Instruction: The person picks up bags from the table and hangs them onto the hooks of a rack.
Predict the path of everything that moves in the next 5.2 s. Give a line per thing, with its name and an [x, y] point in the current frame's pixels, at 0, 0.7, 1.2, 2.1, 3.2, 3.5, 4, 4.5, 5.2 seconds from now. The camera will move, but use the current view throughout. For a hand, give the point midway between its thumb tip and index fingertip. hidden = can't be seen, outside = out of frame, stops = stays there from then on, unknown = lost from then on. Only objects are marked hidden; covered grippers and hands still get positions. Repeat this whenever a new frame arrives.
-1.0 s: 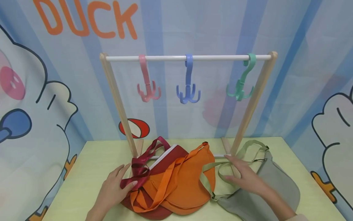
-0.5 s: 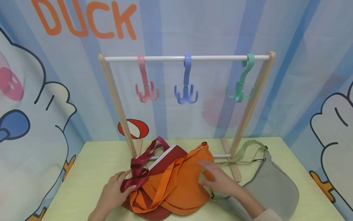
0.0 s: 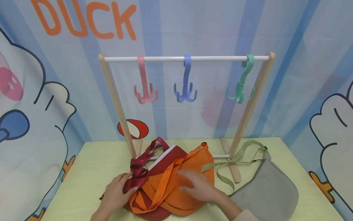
left hand: [138, 174] [137, 176] [138, 177] [139, 179] [137, 178] [137, 177] [139, 179] [139, 180] [139, 182]
right hand: [177, 175] [163, 174] [155, 173] [148, 176] [150, 177] [150, 177] [151, 178] [150, 173] [151, 172]

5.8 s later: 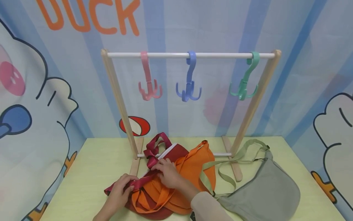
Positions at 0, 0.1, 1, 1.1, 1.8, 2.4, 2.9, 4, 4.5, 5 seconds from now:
left hand: [139, 178] [139, 177] [141, 174] [140, 173] [134, 168] [141, 166] [143, 166] [138, 161] [135, 161] [130, 158]
right hand: [155, 168] [156, 169] [155, 170] [155, 170] [162, 164] [162, 161] [162, 160] [166, 155] [170, 153] [178, 152]

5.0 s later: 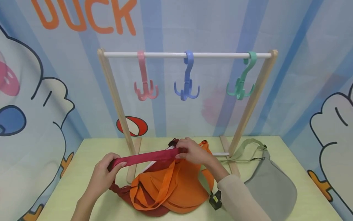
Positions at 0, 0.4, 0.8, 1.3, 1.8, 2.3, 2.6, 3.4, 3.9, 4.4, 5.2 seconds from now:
left hand: [128, 159] [126, 157] [124, 154] [123, 153] [122, 152] [124, 158] [127, 163] [132, 169] [142, 171] [135, 167] [127, 154]
right hand: [176, 152] [175, 149] [177, 147] [179, 146] [181, 147] [181, 164] [181, 170] [179, 171] [177, 172] [179, 164] [178, 147]

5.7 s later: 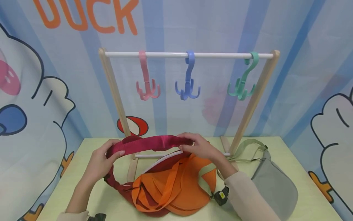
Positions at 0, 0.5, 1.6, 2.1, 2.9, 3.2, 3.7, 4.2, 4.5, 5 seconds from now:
left hand: [128, 145] [125, 140] [132, 134] [129, 136] [130, 131] [130, 131] [130, 131] [129, 133] [129, 132] [128, 126]
right hand: [177, 140] [175, 135] [176, 133] [177, 133] [172, 129] [177, 130] [172, 124] [173, 127] [174, 125] [174, 121]

